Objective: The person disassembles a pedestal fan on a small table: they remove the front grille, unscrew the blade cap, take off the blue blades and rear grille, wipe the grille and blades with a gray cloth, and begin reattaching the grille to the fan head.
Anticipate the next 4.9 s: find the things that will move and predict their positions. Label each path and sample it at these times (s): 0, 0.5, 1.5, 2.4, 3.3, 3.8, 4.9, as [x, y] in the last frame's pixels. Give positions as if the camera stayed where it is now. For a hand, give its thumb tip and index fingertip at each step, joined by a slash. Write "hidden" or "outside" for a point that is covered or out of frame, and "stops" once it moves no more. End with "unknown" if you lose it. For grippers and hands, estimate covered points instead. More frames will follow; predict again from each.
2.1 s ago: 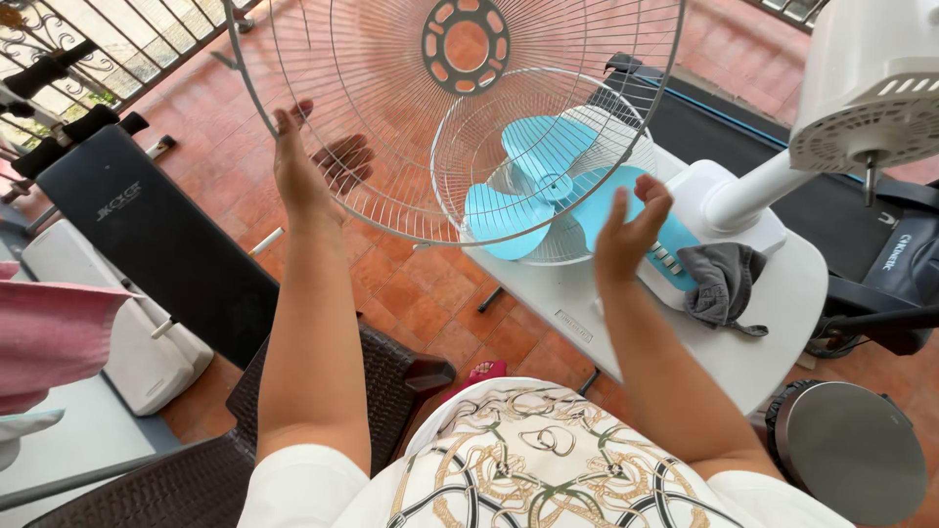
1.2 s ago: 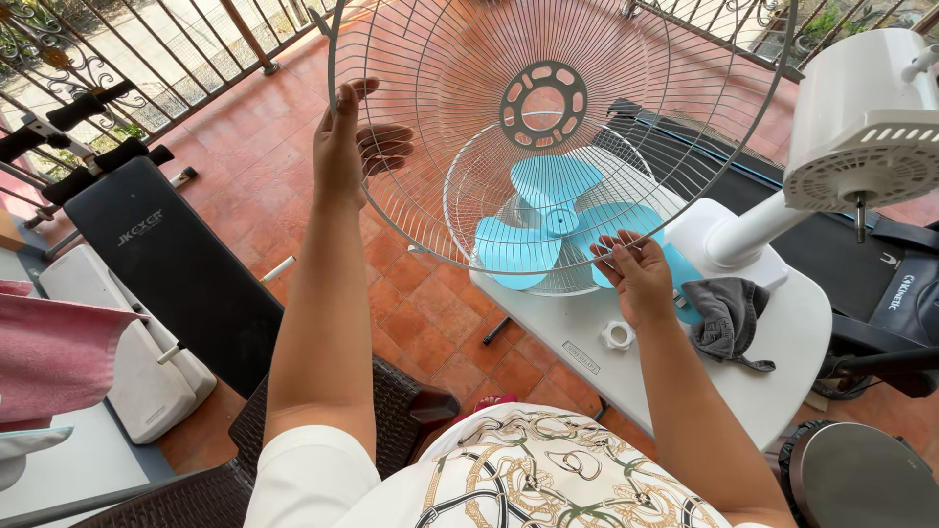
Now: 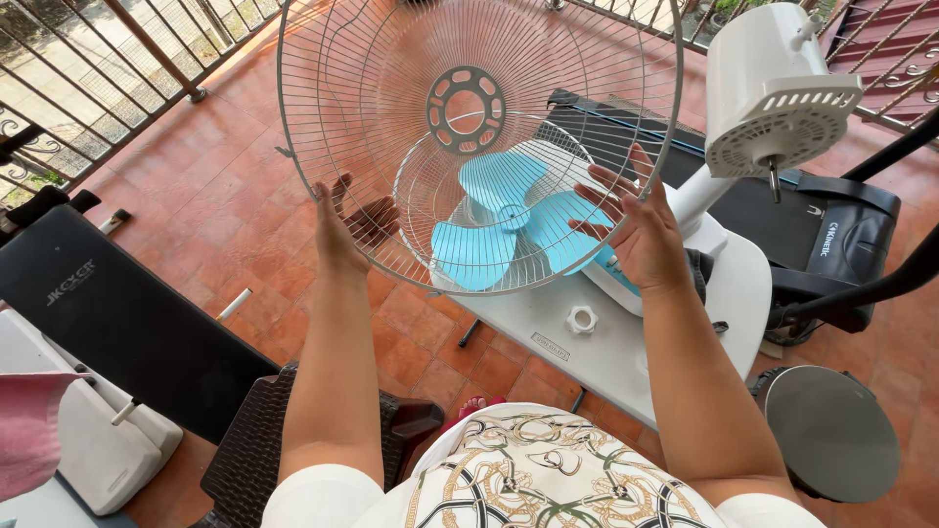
gray wire rear fan grille: [467, 111] [508, 125] [598, 140] [716, 169] [804, 186] [771, 203] [756, 177]
left hand: [316, 188]/[348, 177] [374, 205]/[398, 193] [492, 239]/[498, 222] [523, 200]/[546, 182] [622, 118]/[638, 109] [664, 107]/[667, 97] [637, 144]/[634, 111]
right hand: [625, 199]/[637, 150] [672, 186]/[683, 153] [839, 174]/[832, 139] [917, 306]/[914, 274] [890, 322]/[880, 301] [792, 311]/[800, 303] [784, 255]/[794, 248]

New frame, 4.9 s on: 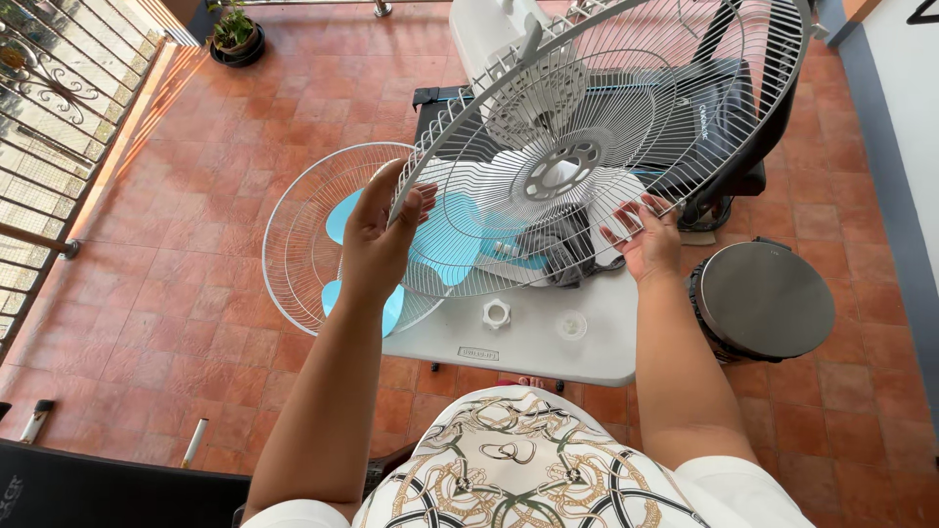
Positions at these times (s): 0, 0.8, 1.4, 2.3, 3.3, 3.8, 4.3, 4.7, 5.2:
gray wire rear fan grille: [566, 161] [563, 120] [559, 118] [564, 120] [565, 120] [568, 119] [565, 122] [559, 130] [559, 133]
left hand: [416, 193]/[411, 160] [390, 140]/[395, 113] [395, 129]/[398, 103] [400, 113]/[404, 94] [402, 115]/[406, 95] [389, 133]/[397, 112] [382, 175]/[398, 155] [386, 190]/[402, 174] [383, 193]/[401, 178]
right hand: [643, 207]/[647, 198] [647, 175]/[652, 163] [647, 173]/[642, 167] [642, 184]/[636, 175] [649, 181]/[637, 176] [668, 172]/[654, 167] [702, 151]/[691, 148] [713, 144]/[700, 141] [714, 140]/[703, 139]

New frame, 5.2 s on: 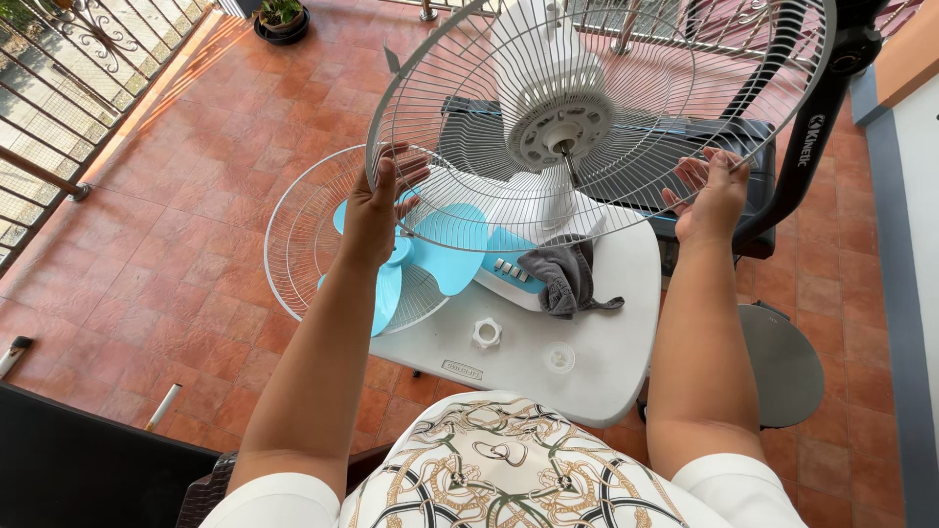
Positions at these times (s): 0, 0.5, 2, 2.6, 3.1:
gray wire rear fan grille: [572, 126] [571, 129] [562, 146] [561, 147] [576, 137]
left hand: [387, 161]/[406, 150] [387, 163]/[407, 156] [389, 180]/[394, 162] [399, 183]/[385, 154] [422, 229]/[388, 181]
right hand: [723, 156]/[712, 154] [724, 158]/[711, 155] [558, 178]/[576, 136] [567, 190]/[578, 142] [586, 176]/[590, 130]

